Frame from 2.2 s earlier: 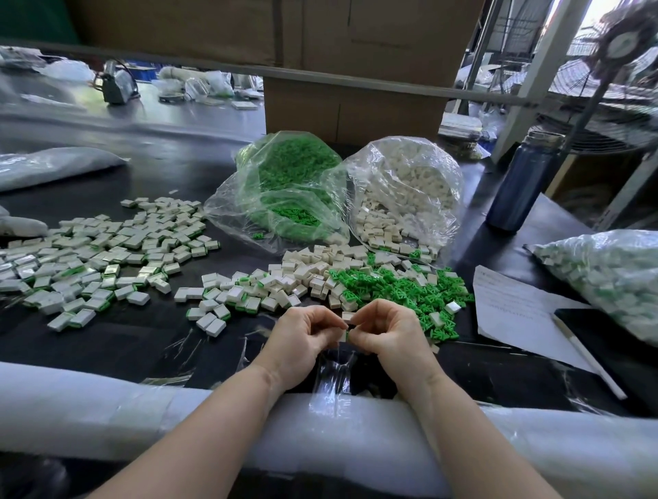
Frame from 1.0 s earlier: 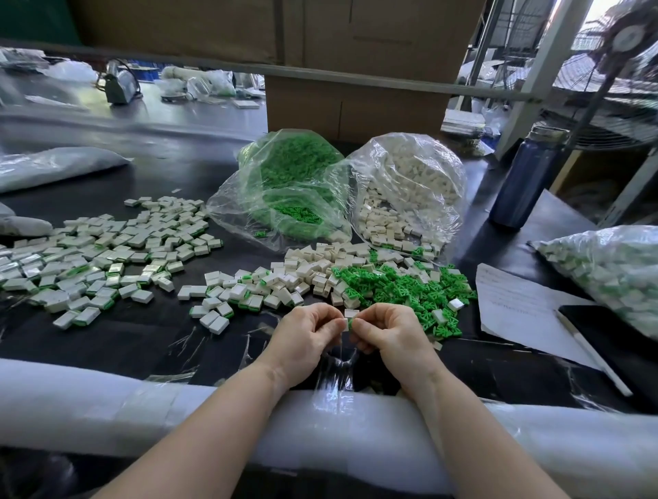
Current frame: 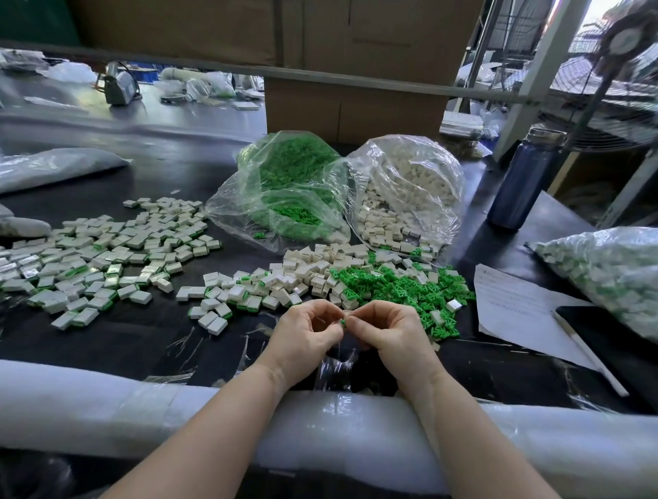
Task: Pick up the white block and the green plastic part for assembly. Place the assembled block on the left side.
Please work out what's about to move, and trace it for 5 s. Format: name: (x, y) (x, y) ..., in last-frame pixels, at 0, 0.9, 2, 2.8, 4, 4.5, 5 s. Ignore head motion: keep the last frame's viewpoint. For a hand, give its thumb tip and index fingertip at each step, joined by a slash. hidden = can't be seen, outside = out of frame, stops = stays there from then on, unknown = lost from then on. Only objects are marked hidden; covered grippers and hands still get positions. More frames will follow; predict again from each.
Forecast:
white block: (342, 322) hidden (346, 318) (281, 291) hidden hidden hidden
white block: hidden hidden hidden (351, 316) (349, 335) (345, 337) (340, 320)
left hand: (342, 325)/(349, 323) (352, 329)/(362, 324) (346, 317)/(352, 315) (283, 290)/(290, 275) (352, 326)/(353, 322) (351, 328)/(356, 318) (342, 322)/(346, 316)
right hand: (342, 321)/(343, 324) (340, 317)/(330, 324) (352, 302)/(344, 302) (365, 304)/(366, 307) (374, 313)/(375, 299) (365, 303)/(366, 305) (354, 314)/(351, 306)

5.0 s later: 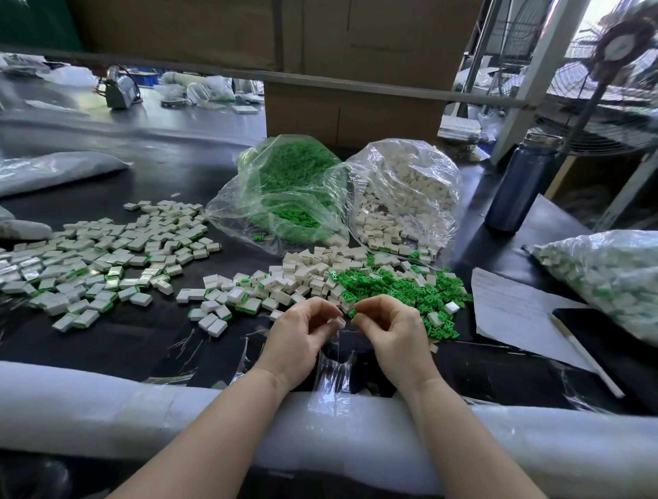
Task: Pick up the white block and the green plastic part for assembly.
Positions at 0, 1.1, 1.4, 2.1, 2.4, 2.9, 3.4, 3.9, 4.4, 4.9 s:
white block: (339, 322) (343, 335) (344, 340) (343, 350) (344, 332) (340, 324) (344, 334) (343, 321) (344, 326) hidden
green plastic part: (352, 314) (349, 328) (350, 333) (348, 328) (347, 326) (346, 322) (347, 332) (344, 319) (346, 325) hidden
left hand: (341, 324)/(345, 318) (345, 334)/(353, 330) (346, 340)/(353, 336) (347, 345)/(352, 342) (349, 333)/(353, 326) (340, 320)/(348, 326) (344, 331)/(350, 340) (344, 324)/(351, 319) (345, 325)/(352, 320) (356, 330)/(361, 328)
right hand: (352, 315)/(350, 308) (345, 335)/(350, 328) (344, 342)/(352, 335) (344, 349)/(355, 342) (344, 331)/(348, 326) (345, 322)/(346, 328) (342, 333)/(348, 343) (342, 323)/(346, 327) (344, 310)/(331, 311) (339, 316)/(324, 326)

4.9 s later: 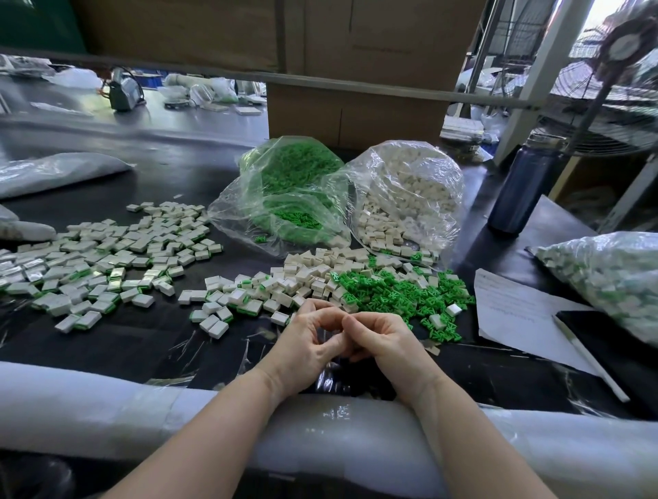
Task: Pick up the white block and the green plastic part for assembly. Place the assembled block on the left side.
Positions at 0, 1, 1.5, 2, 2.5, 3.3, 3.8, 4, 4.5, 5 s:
white block: hidden hidden (346, 323) (346, 323) (305, 303) hidden hidden hidden hidden hidden
green plastic part: hidden hidden (346, 322) (347, 322) (309, 303) hidden hidden hidden hidden hidden
left hand: (357, 332)/(362, 330) (357, 340)/(363, 336) (349, 324)/(352, 322) (350, 325)/(352, 324) (304, 305)/(313, 287) (312, 315)/(300, 295) (317, 317)/(305, 298) (336, 321)/(325, 283) (348, 323)/(339, 290) (342, 320)/(346, 312)
right hand: (340, 318)/(325, 328) (339, 328)/(331, 335) (348, 311)/(338, 312) (346, 320)/(347, 324) (387, 304)/(388, 310) (394, 325)/(385, 302) (399, 318)/(392, 300) (386, 320)/(378, 299) (383, 320)/(371, 307) (352, 323)/(345, 310)

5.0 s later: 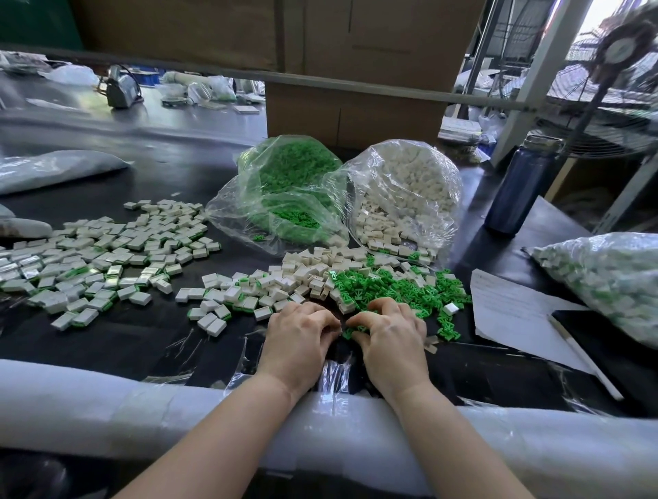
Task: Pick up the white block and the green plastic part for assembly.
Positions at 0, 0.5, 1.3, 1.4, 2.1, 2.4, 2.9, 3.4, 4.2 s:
white block: hidden (332, 332) (339, 325) (340, 326) (342, 337) (342, 342) (340, 328) (339, 321) (343, 325)
left hand: (340, 318)/(344, 310) (337, 328)/(338, 312) (341, 323)/(342, 321) (340, 324)/(341, 322) (342, 334)/(350, 332) (345, 339)/(352, 337) (347, 335)/(351, 322) (340, 319)/(344, 322) (345, 325)/(349, 331)
right hand: (350, 321)/(343, 309) (353, 321)/(360, 324) (347, 322)/(347, 315) (348, 324)/(348, 319) (346, 338)/(351, 330) (347, 346)/(353, 335) (345, 331)/(349, 327) (347, 319)/(346, 325) (342, 324)/(345, 335)

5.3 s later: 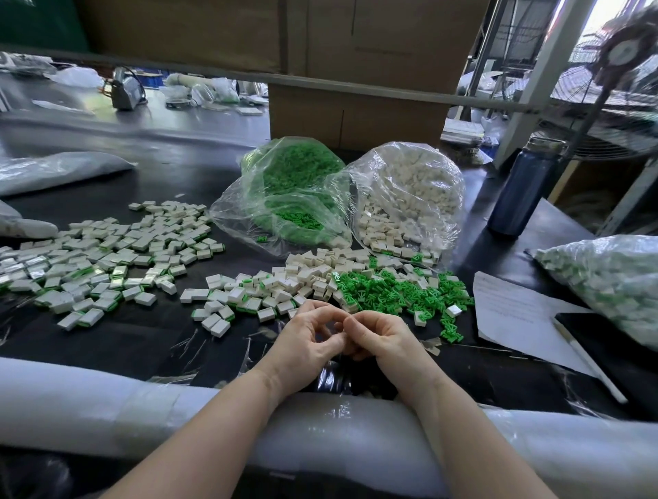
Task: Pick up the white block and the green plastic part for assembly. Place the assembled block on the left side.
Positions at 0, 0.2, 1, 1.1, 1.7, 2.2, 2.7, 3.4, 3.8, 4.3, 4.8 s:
white block: hidden hidden hidden hidden (345, 325) (314, 311) (286, 304) hidden hidden hidden hidden
green plastic part: hidden hidden hidden hidden (346, 324) (317, 310) hidden hidden hidden hidden hidden
bunch of white-and-green blocks: (228, 299) (228, 299) (228, 299) (228, 299) (228, 299) (228, 299) (228, 299) (226, 298) (207, 295) (200, 292) (203, 291)
left hand: (350, 333)/(359, 327) (351, 334)/(359, 327) (349, 342)/(358, 335) (349, 341)/(358, 334) (349, 325)/(351, 323) (315, 308)/(317, 300) (301, 314)/(296, 297) (296, 301)/(284, 265) (260, 295)/(260, 259) (281, 279)/(267, 251) (303, 271)/(288, 248)
right hand: (340, 321)/(334, 334) (339, 322)/(328, 331) (339, 328)/(331, 338) (340, 327)/(332, 338) (347, 322)/(346, 318) (366, 307)/(366, 319) (370, 311)/(371, 315) (375, 315)/(375, 308) stops

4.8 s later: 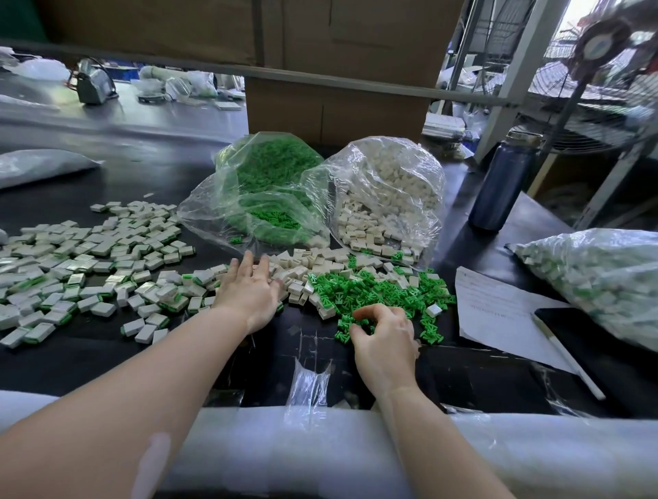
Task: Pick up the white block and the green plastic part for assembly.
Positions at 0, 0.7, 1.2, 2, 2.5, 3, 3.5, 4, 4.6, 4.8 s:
bunch of white blocks: (291, 273) (298, 286) (311, 301) stops
white block: hidden hidden hidden (299, 337) (299, 337) (298, 335) (259, 310) hidden hidden hidden
left hand: (277, 273)/(263, 250) (304, 287)/(302, 267) (321, 305)/(317, 281) (267, 315)/(274, 290) (275, 317)/(286, 315) (320, 331)/(303, 314) (269, 308)/(258, 283) (267, 309)/(259, 299) (234, 314)/(247, 309) (241, 314)/(250, 293)
right hand: (352, 320)/(352, 312) (357, 318)/(355, 287) (361, 318)/(352, 294) (368, 326)/(352, 317) (363, 322)/(351, 320) stops

